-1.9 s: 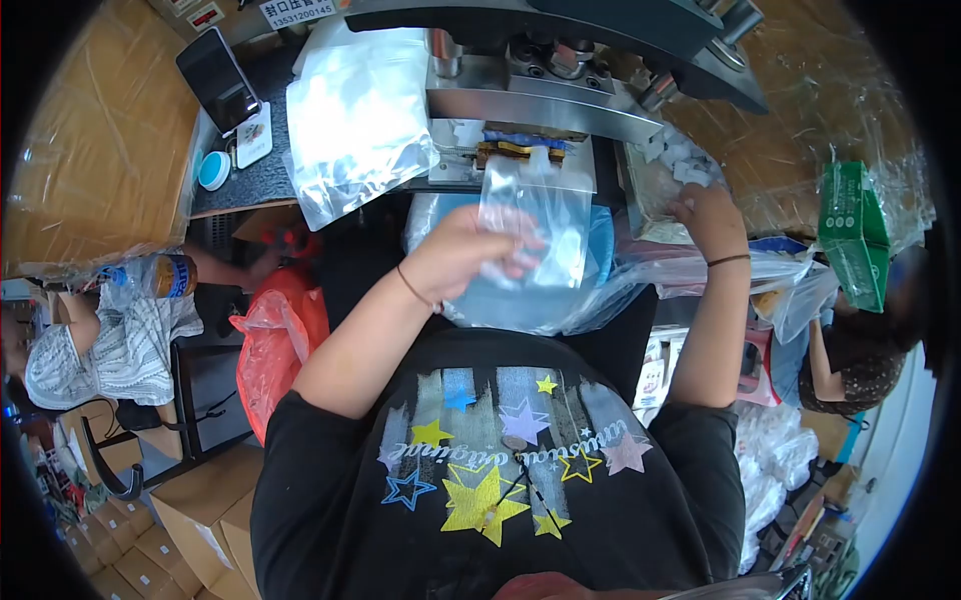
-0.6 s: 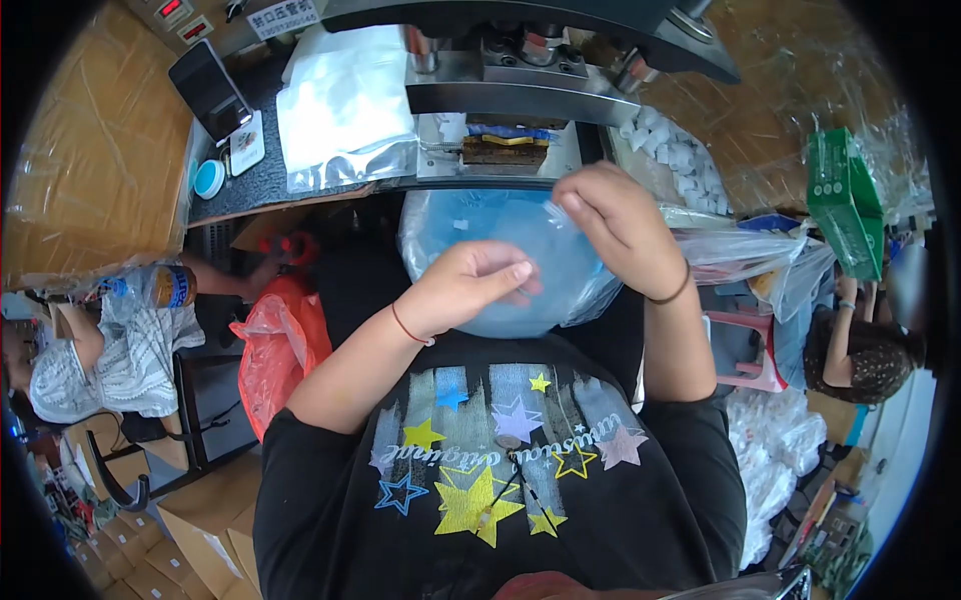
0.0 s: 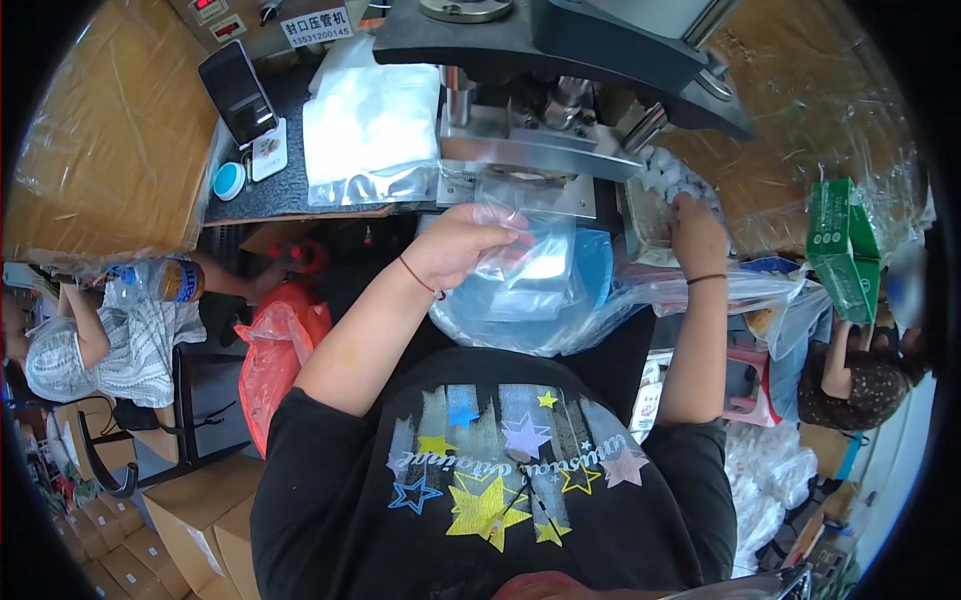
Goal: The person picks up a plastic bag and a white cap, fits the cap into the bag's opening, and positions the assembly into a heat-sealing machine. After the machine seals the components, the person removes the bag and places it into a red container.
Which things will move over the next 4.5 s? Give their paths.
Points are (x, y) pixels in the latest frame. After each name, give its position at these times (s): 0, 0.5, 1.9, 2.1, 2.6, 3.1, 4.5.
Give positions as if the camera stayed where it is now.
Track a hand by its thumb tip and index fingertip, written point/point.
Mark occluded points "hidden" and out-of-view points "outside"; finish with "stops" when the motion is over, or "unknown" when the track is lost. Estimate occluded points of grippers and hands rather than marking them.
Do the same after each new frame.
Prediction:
clear plastic bag: hidden (425, 197) (522, 246) (522, 246) hidden hidden hidden
clear plastic bag: hidden hidden hidden hidden (441, 205) (557, 306) hidden
white spout cap: hidden hidden hidden hidden (613, 228) (574, 255) hidden
left hand: (514, 232)/(525, 227) (398, 211)/(406, 215) (397, 120)/(378, 83) (377, 139)/(368, 102) (407, 218)/(415, 221) (540, 298)/(548, 310) (477, 255)/(478, 253)
right hand: (678, 220)/(681, 201) (631, 231)/(634, 214) (670, 220)/(677, 206) (678, 213)/(686, 203) (620, 230)/(622, 221) (580, 247)/(578, 240) (596, 240)/(596, 230)

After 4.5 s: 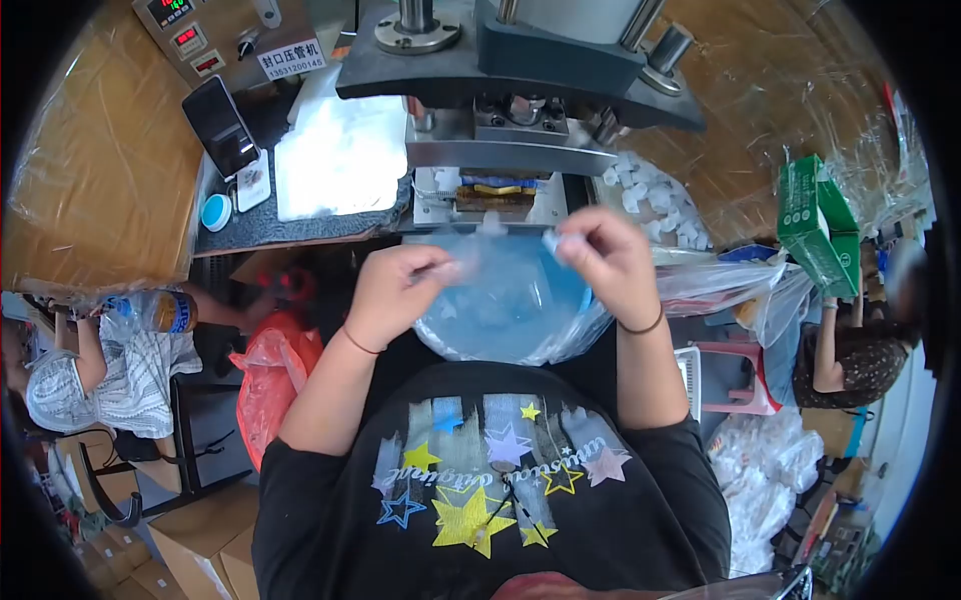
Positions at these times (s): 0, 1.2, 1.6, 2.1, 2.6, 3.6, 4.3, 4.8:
clear plastic bag: (478, 267) (499, 252) (491, 258) hidden hidden hidden hidden hidden
clear plastic bag: hidden hidden hidden (465, 260) (535, 317) (497, 257) hidden hidden
clear plastic bag: hidden hidden hidden hidden hidden (428, 242) (544, 317) (501, 258)
white spout cap: (553, 240) (498, 186) hidden hidden hidden hidden hidden hidden
white spout cap: hidden hidden hidden (548, 236) (546, 262) hidden hidden hidden
left hand: (450, 271)/(451, 268) (490, 255)/(501, 242) (370, 188)/(341, 155) (442, 273)/(446, 265) (520, 319)/(531, 321) (407, 255)/(409, 260) (532, 321)/(541, 329) (486, 250)/(496, 238)
right hand: (560, 246)/(560, 236) (629, 231)/(625, 213) (651, 227)/(652, 209) (540, 245)/(552, 227) (549, 265)/(544, 254) (558, 250)/(561, 239) (575, 255)/(572, 246) (639, 210)/(640, 195)

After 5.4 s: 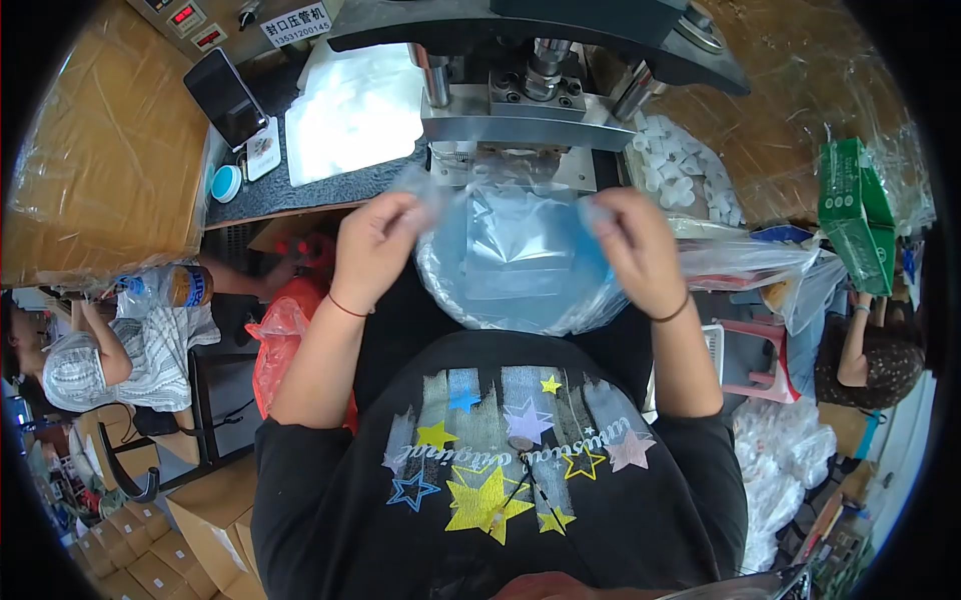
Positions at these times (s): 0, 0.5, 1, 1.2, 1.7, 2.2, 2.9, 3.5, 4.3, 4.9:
clear plastic bag: (434, 198) (553, 286) (512, 219) (517, 227) (517, 227) hidden hidden hidden hidden hidden
clear plastic bag: hidden hidden hidden hidden (483, 211) (548, 283) (552, 278) (519, 227) hidden hidden
clear plastic bag: hidden hidden hidden hidden hidden hidden hidden hidden (516, 244) (538, 236)
white spout cap: (590, 211) (582, 236) hidden hidden hidden hidden hidden hidden hidden hidden
white spout cap: hidden hidden hidden hidden (560, 209) (575, 229) (578, 213) hidden hidden hidden
white spout cap: hidden hidden hidden hidden hidden hidden hidden hidden (572, 201) (539, 165)
left hand: (419, 215)/(424, 208) (543, 277)/(557, 286) (507, 204)/(514, 195) (394, 134)/(366, 120) (455, 226)/(458, 225) (546, 282)/(556, 284) (545, 288)/(555, 283) (494, 189)/(498, 182) (493, 253)/(494, 252) (523, 254)/(534, 246)
right hand: (602, 222)/(595, 205) (594, 235)/(583, 223) (650, 188)/(648, 171) (660, 182)/(660, 165) (563, 206)/(563, 193) (584, 219)/(577, 211) (581, 209)/(575, 194) (663, 193)/(668, 179) (569, 214)/(571, 197) (657, 172)/(654, 148)

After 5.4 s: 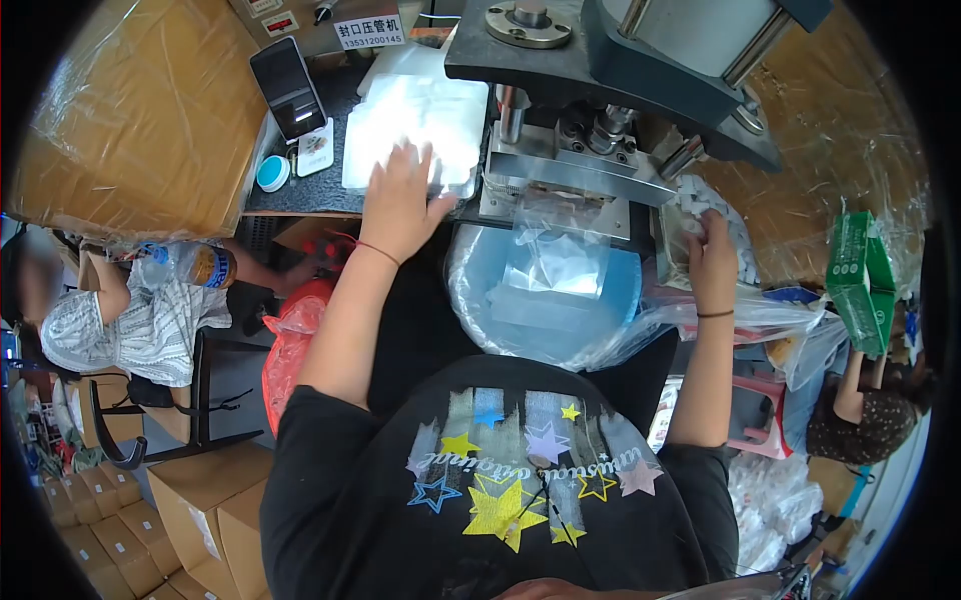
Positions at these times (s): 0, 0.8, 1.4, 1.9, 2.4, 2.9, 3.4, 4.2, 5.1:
clear plastic bag: hidden (581, 323) (553, 256) (553, 256) hidden hidden hidden hidden hidden
clear plastic bag: hidden hidden hidden (480, 226) (592, 319) (575, 276) (559, 257) hidden hidden
clear plastic bag: hidden hidden hidden hidden hidden hidden hidden (578, 304) (568, 254)
white spout cap: hidden hidden hidden (620, 252) (621, 278) (590, 213) hidden hidden hidden
white spout cap: hidden hidden hidden hidden hidden hidden hidden (633, 267) (575, 192)
left hand: (440, 184)/(429, 143) (571, 319)/(578, 327) (513, 208)/(500, 189) (467, 239)/(471, 237) (573, 316)/(582, 327) (563, 285)/(570, 276) (447, 194)/(435, 147) (570, 299)/(572, 308) (552, 266)/(564, 255)
right hand: (692, 234)/(698, 217) (614, 264)/(611, 255) (693, 236)/(695, 224) (623, 258)/(620, 243) (632, 277)/(622, 270) (700, 237)/(702, 224) (708, 234)/(712, 220) (636, 253)/(636, 258) (697, 243)/(701, 224)

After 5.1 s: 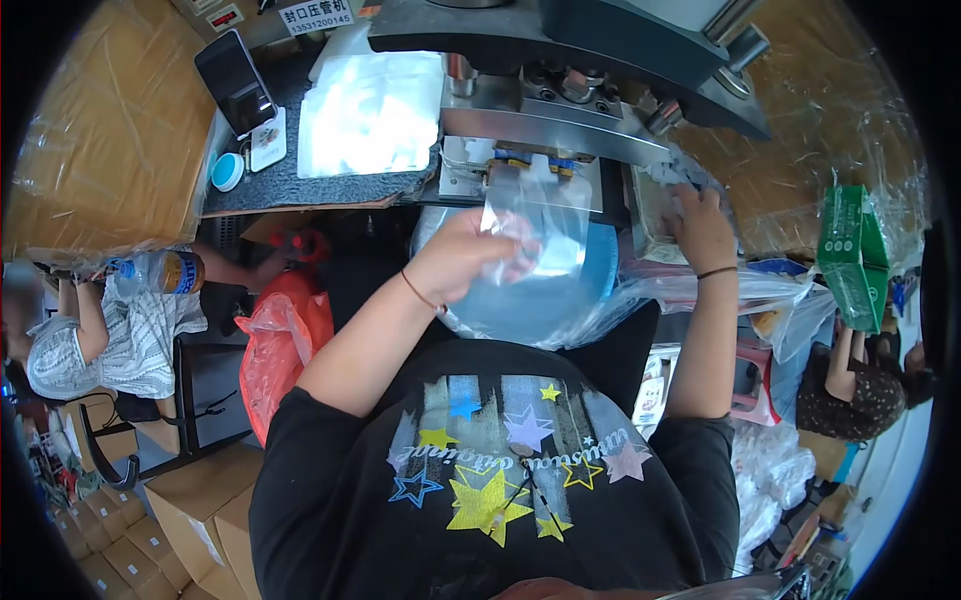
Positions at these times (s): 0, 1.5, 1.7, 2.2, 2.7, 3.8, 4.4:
clear plastic bag: hidden (554, 288) (557, 305) (532, 236) (528, 236) hidden hidden
clear plastic bag: hidden hidden hidden hidden (403, 184) (531, 235) (523, 244)
left hand: (519, 246)/(531, 234) (534, 287)/(545, 294) (547, 299)/(559, 304) (517, 222)/(528, 211) (400, 200)/(395, 178) (514, 229)/(523, 223) (412, 210)/(420, 208)
right hand: (676, 213)/(679, 194) (591, 261)/(588, 241) (598, 271)/(592, 244) (668, 215)/(675, 191) (687, 215)/(693, 198) (676, 221)/(673, 199) (621, 236)/(629, 222)

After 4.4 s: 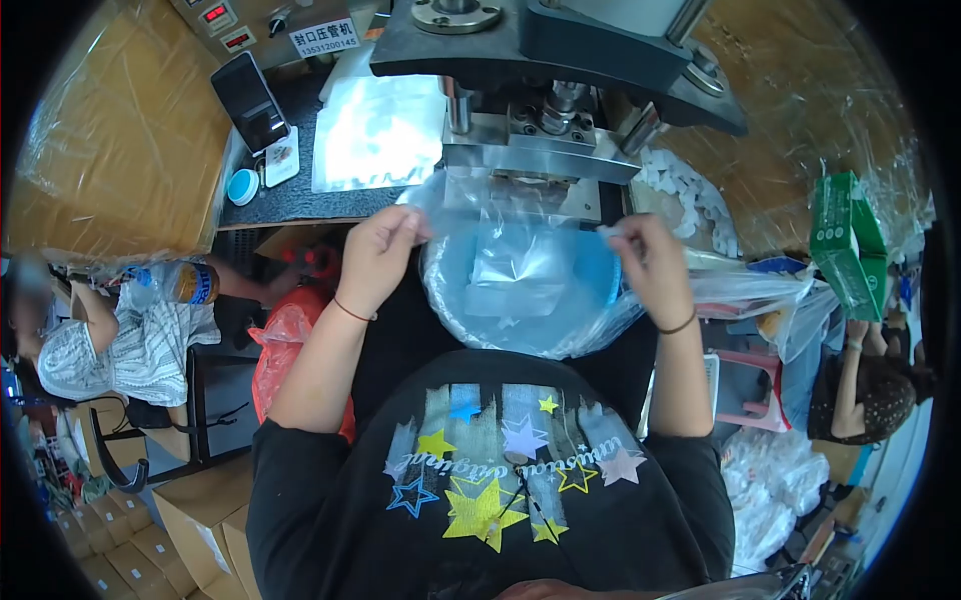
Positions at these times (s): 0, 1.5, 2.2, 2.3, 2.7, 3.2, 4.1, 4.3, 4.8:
clear plastic bag: (443, 207) (551, 269) (527, 251) (527, 251) hidden hidden hidden hidden hidden
clear plastic bag: hidden hidden (421, 192) (459, 212) (553, 302) (527, 239) hidden hidden hidden
clear plastic bag: hidden hidden hidden hidden hidden hidden (511, 241) (536, 273) (568, 306)
white spout cap: (610, 234) (557, 201) hidden hidden hidden hidden hidden hidden hidden
white spout cap: hidden hidden hidden (605, 230) (572, 234) hidden hidden hidden hidden
white spout cap: hidden hidden hidden hidden hidden hidden (600, 214) (569, 210) (595, 250)
left hand: (415, 222)/(424, 221) (529, 268)/(535, 265) (401, 210)/(404, 199) (431, 227)/(434, 226) (531, 284)/(540, 299) (517, 236)/(525, 231) (479, 249)/(477, 255) (514, 277)/(512, 281) (556, 306)/(563, 314)
right hand: (615, 241)/(622, 227) (678, 227)/(687, 216) (671, 214)/(676, 204) (610, 233)/(611, 224) (573, 231)/(575, 219) (669, 216)/(673, 201) (583, 213)/(592, 207) (559, 215)/(570, 208) (591, 242)/(598, 244)

